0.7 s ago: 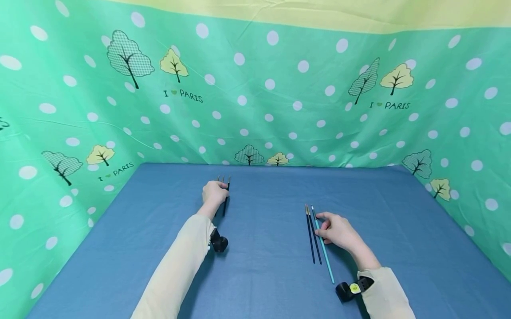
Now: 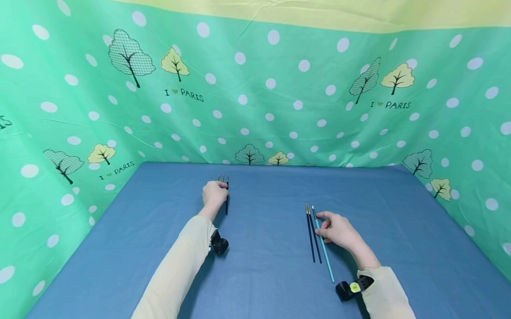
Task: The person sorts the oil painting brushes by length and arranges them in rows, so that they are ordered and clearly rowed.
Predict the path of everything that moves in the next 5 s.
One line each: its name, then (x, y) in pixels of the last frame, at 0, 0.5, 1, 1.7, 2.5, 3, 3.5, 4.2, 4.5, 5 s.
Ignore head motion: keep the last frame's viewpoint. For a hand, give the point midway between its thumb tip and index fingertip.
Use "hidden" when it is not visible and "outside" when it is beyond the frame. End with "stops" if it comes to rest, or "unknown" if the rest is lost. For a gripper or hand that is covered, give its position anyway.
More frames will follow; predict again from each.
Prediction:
short dark blue paintbrush: (311, 234) (311, 234) (311, 234) (311, 234) (310, 233) (301, 230) (299, 229) (293, 224) (292, 223) (276, 209)
left hand: (223, 189) (231, 188) (261, 200) (296, 216) (307, 217) (302, 215) (303, 217) (298, 213) (295, 211) (277, 197)

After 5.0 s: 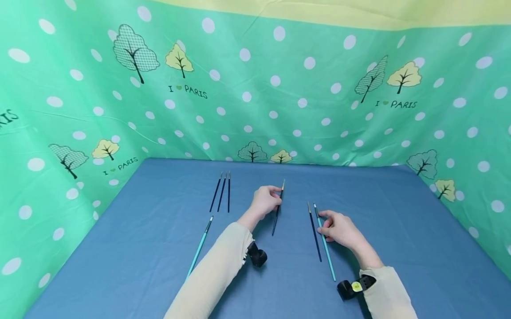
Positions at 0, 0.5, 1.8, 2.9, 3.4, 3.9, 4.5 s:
short dark blue paintbrush: (279, 207) (252, 194) (233, 193) stops
left hand: (279, 196) (250, 183) (231, 183) (261, 193) (294, 207) (309, 213) (308, 216)

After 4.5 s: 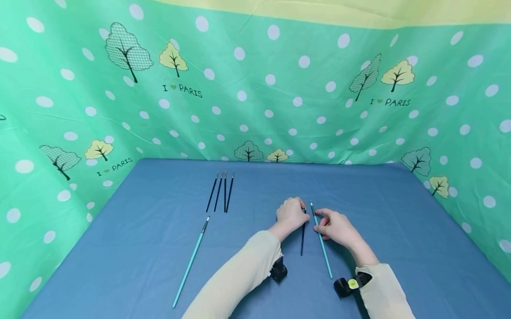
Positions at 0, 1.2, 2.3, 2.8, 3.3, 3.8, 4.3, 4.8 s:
short dark blue paintbrush: (303, 229) (282, 217) (249, 193) (241, 190) (238, 192) stops
left hand: (304, 214) (292, 204) (247, 179) (239, 179) (236, 181) (235, 180) (230, 188) (213, 204)

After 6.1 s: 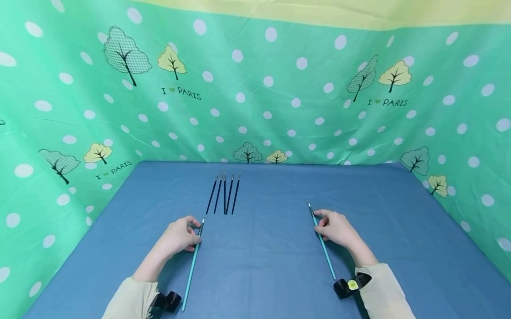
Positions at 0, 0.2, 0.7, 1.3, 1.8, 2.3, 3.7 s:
long turquoise paintbrush: (322, 241) (321, 240) (303, 245) (269, 251) (240, 260) (216, 268) (203, 264)
right hand: (312, 221) (311, 221) (293, 225) (257, 229) (229, 238) (210, 243) unknown

